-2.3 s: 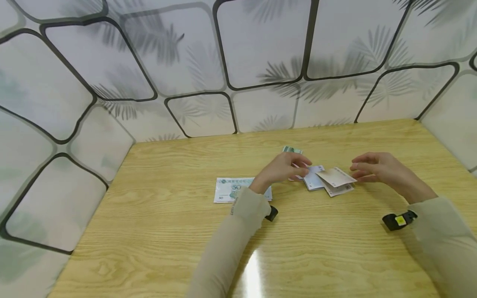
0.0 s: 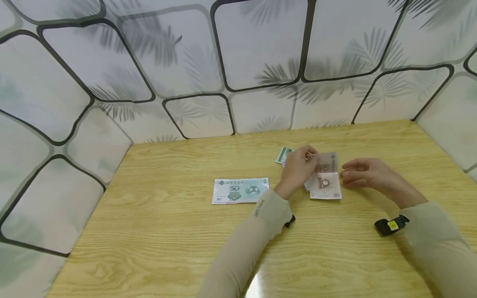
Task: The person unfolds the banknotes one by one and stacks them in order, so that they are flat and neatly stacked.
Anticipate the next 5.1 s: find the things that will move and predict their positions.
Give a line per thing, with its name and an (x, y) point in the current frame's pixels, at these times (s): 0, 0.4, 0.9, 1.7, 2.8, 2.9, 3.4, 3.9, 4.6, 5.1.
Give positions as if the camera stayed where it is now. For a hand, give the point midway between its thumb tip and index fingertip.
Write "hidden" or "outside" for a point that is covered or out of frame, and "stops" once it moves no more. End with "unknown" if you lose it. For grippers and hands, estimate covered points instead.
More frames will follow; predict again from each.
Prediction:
pinkish-brown 20 banknote: (326, 175) (332, 166) (325, 167) (315, 164) (304, 162) (303, 161) (295, 162) (288, 163) (272, 166) (257, 168)
left hand: (318, 155) (308, 151) (299, 156) (290, 157) (278, 160) (277, 160) (270, 162) (262, 163) (247, 167) (233, 169)
right hand: (342, 170) (342, 173) (343, 165) (342, 162) (327, 159) (326, 159) (320, 158) (314, 159) (296, 161) (282, 162)

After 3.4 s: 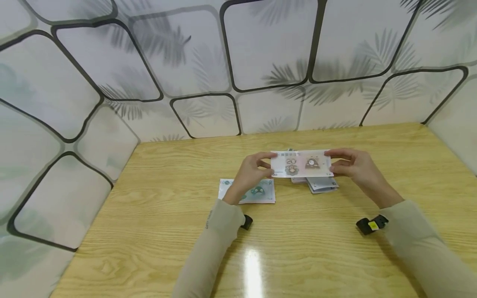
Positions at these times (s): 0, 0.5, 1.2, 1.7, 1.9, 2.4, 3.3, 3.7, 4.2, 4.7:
pinkish-brown 20 banknote: (301, 164) (294, 164) (278, 167) (262, 170) (263, 169) (255, 170) (249, 176) (248, 181) (247, 188) (246, 190)
left hand: (276, 163) (268, 164) (252, 168) (239, 170) (236, 169) (232, 170) (228, 175) (227, 180) (228, 184) (220, 183)
right hand: (327, 160) (320, 161) (303, 163) (288, 164) (286, 164) (280, 165) (275, 172) (274, 177) (272, 183) (276, 180)

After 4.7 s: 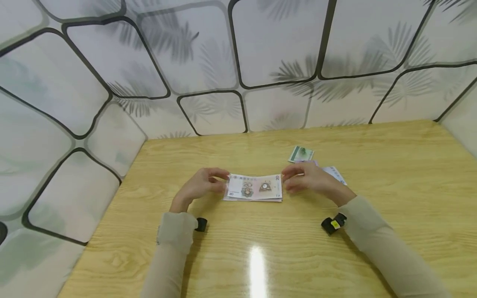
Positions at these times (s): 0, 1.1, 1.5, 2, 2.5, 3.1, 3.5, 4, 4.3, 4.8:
left hand: (227, 180) (252, 163) (263, 161) (274, 161) (284, 162) (295, 164) (299, 166) (307, 168) (312, 170) (317, 173)
right hand: (283, 177) (329, 155) (336, 155) (344, 158) (345, 159) (347, 162) (346, 165) (345, 167) (344, 166) (341, 164)

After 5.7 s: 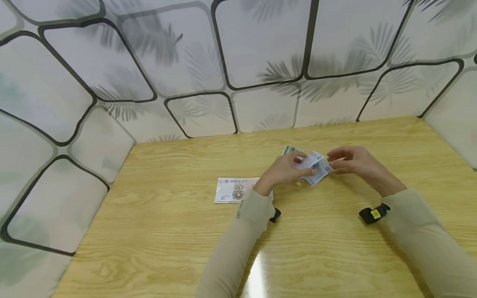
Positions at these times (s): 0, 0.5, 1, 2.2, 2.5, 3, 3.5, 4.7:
blue 10 banknote: (315, 166) (316, 163) (308, 161) (294, 160) (292, 160) (286, 163) (278, 165) (263, 168)
left hand: (311, 164) (305, 158) (284, 152) (266, 155) (263, 159) (260, 161) (253, 164) (238, 167)
right hand: (327, 158) (327, 161) (330, 157) (317, 156) (316, 156) (311, 159) (302, 160) (287, 164)

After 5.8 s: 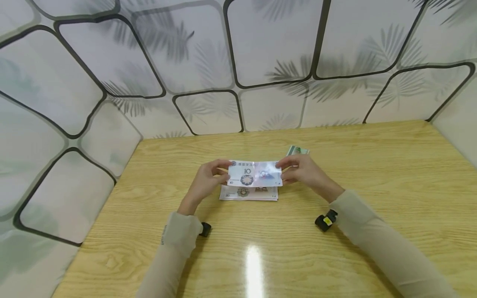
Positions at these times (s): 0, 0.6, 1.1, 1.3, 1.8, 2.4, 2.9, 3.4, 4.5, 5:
blue 10 banknote: (255, 174) (251, 180) (251, 185) (250, 186) (254, 188) stops
left hand: (230, 170) (229, 174) (230, 179) (227, 178) (233, 166) (255, 160) (274, 159) (285, 160) (301, 166) (305, 168)
right hand: (278, 172) (275, 177) (273, 181) (277, 178) (298, 159) (322, 151) (324, 157) (322, 158) (316, 161) (315, 161)

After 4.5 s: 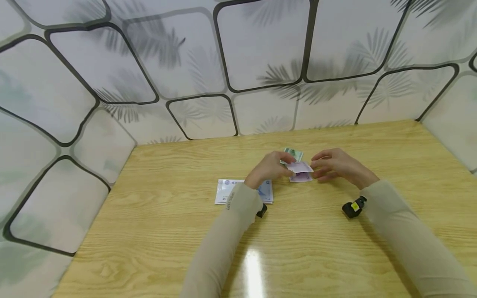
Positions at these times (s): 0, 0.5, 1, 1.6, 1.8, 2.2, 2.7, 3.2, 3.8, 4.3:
purple 5 banknote: (300, 170) (301, 169) (302, 162) (296, 155) (293, 156) (290, 157) (288, 157) (283, 159) (275, 160) (271, 163)
left hand: (295, 168) (299, 169) (286, 152) (278, 153) (273, 151) (268, 152) (263, 155) (259, 156) (252, 159) (248, 162)
right hand: (310, 162) (309, 162) (314, 161) (316, 154) (315, 153) (313, 154) (310, 154) (306, 154) (301, 158) (295, 160)

